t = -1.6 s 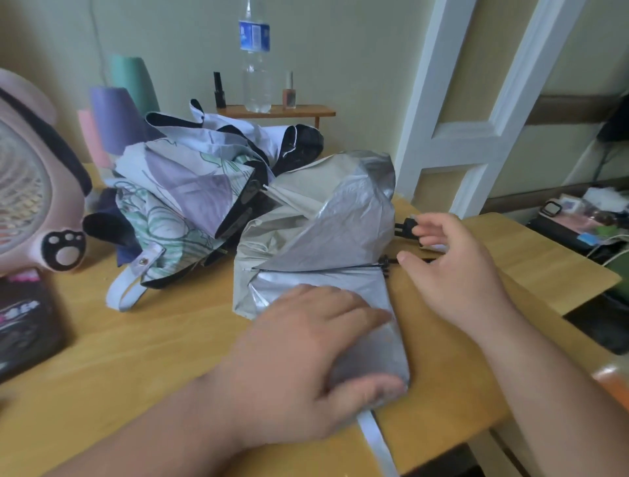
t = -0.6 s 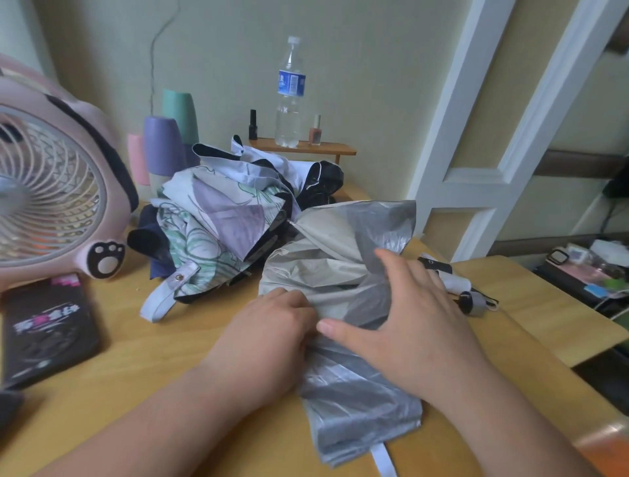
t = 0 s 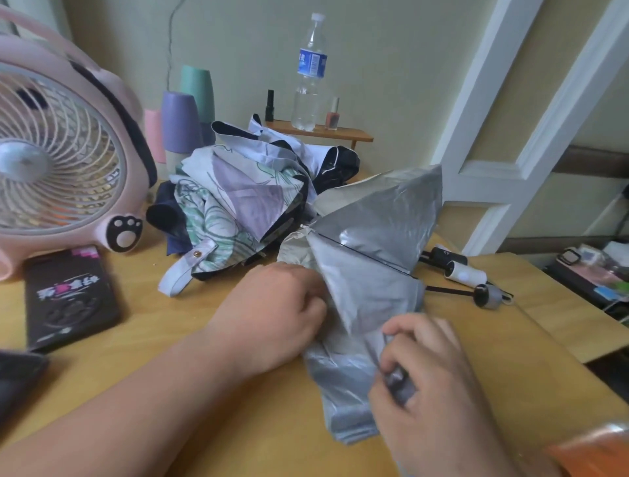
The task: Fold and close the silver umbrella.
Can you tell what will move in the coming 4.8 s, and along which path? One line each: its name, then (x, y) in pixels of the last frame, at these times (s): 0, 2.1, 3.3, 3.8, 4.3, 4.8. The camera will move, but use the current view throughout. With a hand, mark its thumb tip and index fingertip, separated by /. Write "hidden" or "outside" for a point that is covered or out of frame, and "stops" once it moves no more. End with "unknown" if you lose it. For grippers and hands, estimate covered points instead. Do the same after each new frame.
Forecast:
silver folding umbrella: (359, 290) (388, 290) (390, 296) (388, 295) (386, 296) (391, 294)
left hand: (314, 297)/(319, 301) (342, 315)/(359, 317) (375, 322)/(372, 323) (388, 331)/(338, 332) (375, 327)/(337, 327) (371, 325)/(336, 327)
right hand: (383, 380)/(399, 380) (446, 337)/(427, 269) (442, 315)/(441, 279) (439, 335)/(461, 283) (437, 325)/(468, 275) (457, 313)/(471, 255)

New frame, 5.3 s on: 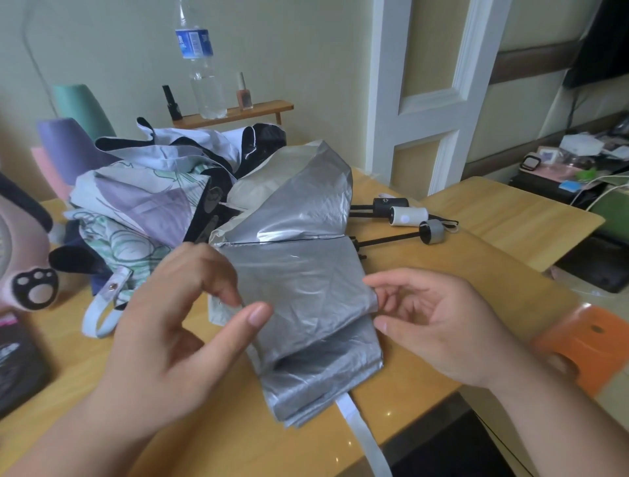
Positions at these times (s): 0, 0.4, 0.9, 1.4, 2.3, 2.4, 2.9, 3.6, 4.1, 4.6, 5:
silver folding umbrella: (300, 270) (309, 266) (325, 270) (326, 267) (330, 273) (326, 275) (317, 272) (326, 276) (318, 274) (305, 248) (304, 245)
left hand: (264, 295)/(231, 306) (308, 285)/(296, 248) (325, 258)/(327, 249) (326, 241)/(333, 245) (338, 253)/(340, 258) (336, 249)/(338, 256) (333, 235)/(329, 245) (316, 280)/(326, 247) (318, 272)/(316, 266) (348, 303)/(348, 267) (349, 307)/(348, 262)
right hand: (377, 323)/(363, 283) (367, 321)/(360, 317) (377, 273)/(369, 265) (355, 249)/(354, 250) (364, 275)/(355, 254) (360, 287)/(358, 259) (360, 290)/(366, 255) (362, 330)/(362, 332) (359, 262)/(358, 264) (354, 253)/(354, 260) (368, 315)/(363, 271)

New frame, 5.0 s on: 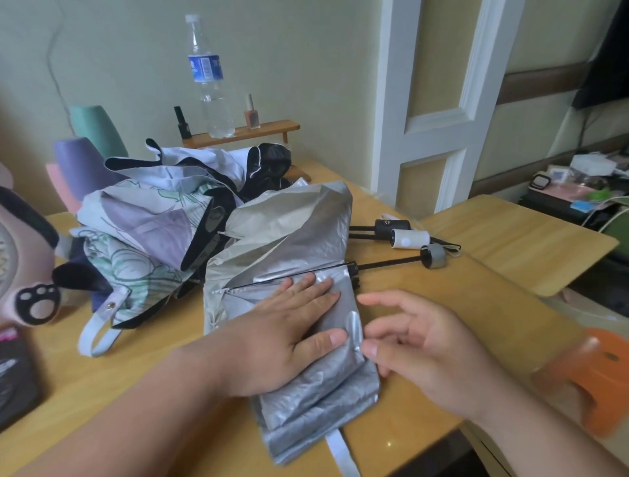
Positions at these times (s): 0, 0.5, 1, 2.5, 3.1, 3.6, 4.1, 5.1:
silver folding umbrella: (300, 270) (293, 275) (291, 283) (295, 284) (283, 279) (283, 257) (286, 285) (294, 322)
left hand: (343, 336)/(344, 287) (349, 388)/(357, 292) (350, 411)/(360, 294) (324, 450)/(368, 325) (339, 367)/(370, 348) (332, 314)/(303, 327) (285, 345)/(263, 314) (290, 407)/(245, 342)
right hand: (362, 346)/(358, 299) (361, 352)/(358, 284) (352, 333)/(345, 283) (379, 365)/(359, 362) (361, 345)/(357, 349) (345, 234)/(320, 193) (347, 417)/(330, 401) (364, 373)/(343, 347)

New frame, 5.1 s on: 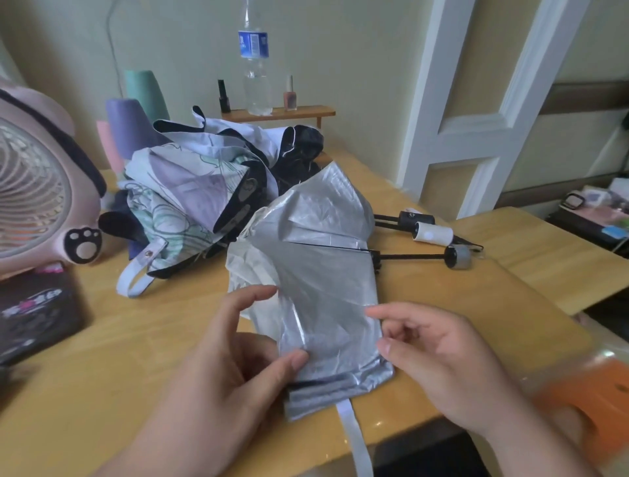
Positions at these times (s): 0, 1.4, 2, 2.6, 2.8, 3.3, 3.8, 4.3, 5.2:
silver folding umbrella: (319, 285) (307, 266) (301, 277) (315, 292) (319, 290) (323, 292) (313, 292) (315, 300) (321, 300)
left hand: (310, 356)/(276, 293) (350, 377)/(372, 331) (356, 381)/(368, 369) (297, 272)/(277, 262) (311, 299)/(303, 279) (296, 274)/(276, 288) (304, 360)/(309, 299) (295, 405)/(310, 352) (289, 370)/(298, 370)
right hand: (376, 344)/(361, 316) (353, 195)/(345, 204) (357, 234)/(354, 202) (359, 301)/(352, 279) (355, 301)/(348, 277) (377, 292)/(375, 259) (376, 319)/(377, 275) (370, 323)/(362, 306) (375, 344)/(386, 363)

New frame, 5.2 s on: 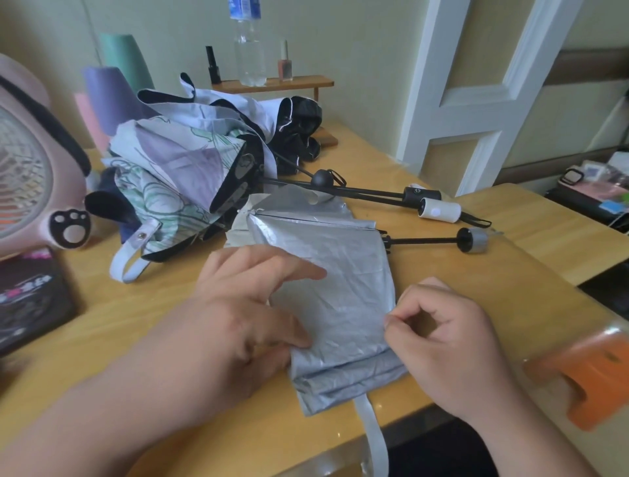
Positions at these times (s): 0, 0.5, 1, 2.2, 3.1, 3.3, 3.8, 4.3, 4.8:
silver folding umbrella: (329, 280) (318, 273) (307, 264) (342, 277) (337, 279) (334, 293) (341, 285) (340, 297) (333, 298)
left hand: (299, 354)/(309, 353) (306, 376)/(313, 372) (291, 441)/(313, 398) (356, 346)/(335, 239) (326, 259)/(315, 246) (329, 235)/(274, 253) (330, 271)/(293, 322) (329, 310)/(297, 348) (308, 291)/(300, 318)
right hand: (386, 324)/(399, 343) (390, 319)/(403, 338) (326, 341)/(321, 286) (338, 199)/(338, 197) (379, 203)/(401, 167) (363, 275)/(375, 242) (375, 290)/(389, 259) (370, 282)/(376, 235) (382, 252)/(383, 210)

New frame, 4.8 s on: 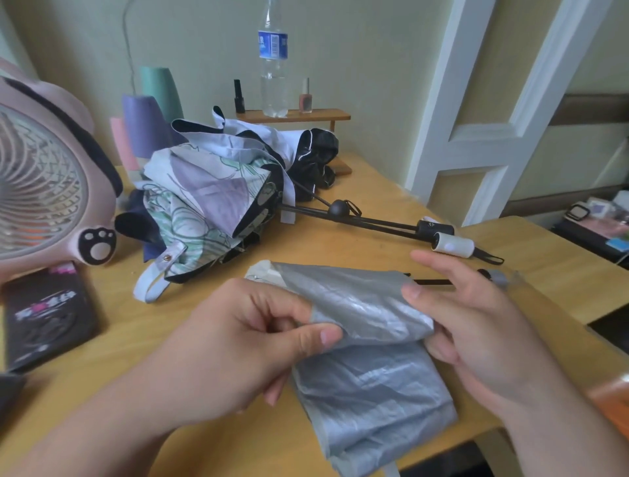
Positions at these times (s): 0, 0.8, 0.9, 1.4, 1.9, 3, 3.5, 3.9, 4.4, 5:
silver folding umbrella: (359, 334) (365, 346) (353, 341) (368, 350) (368, 346) (366, 115) (314, 286) (315, 287) (334, 269) (338, 328)
left hand: (343, 330)/(328, 354) (319, 337)/(294, 355) (314, 275)/(280, 298) (371, 328)/(346, 273) (368, 335)/(358, 277) (287, 101)/(301, 89) (268, 333)/(278, 323) (273, 310)/(286, 307) (280, 278)/(287, 248) (307, 321)/(283, 268)
right hand: (405, 290)/(405, 248) (422, 343)/(440, 266) (420, 358)/(421, 296) (421, 388)/(403, 364) (384, 287)/(377, 269) (409, 131)/(412, 115) (359, 344)/(356, 317) (363, 336)/(360, 310) (332, 293)/(379, 281) (324, 307)/(361, 296)

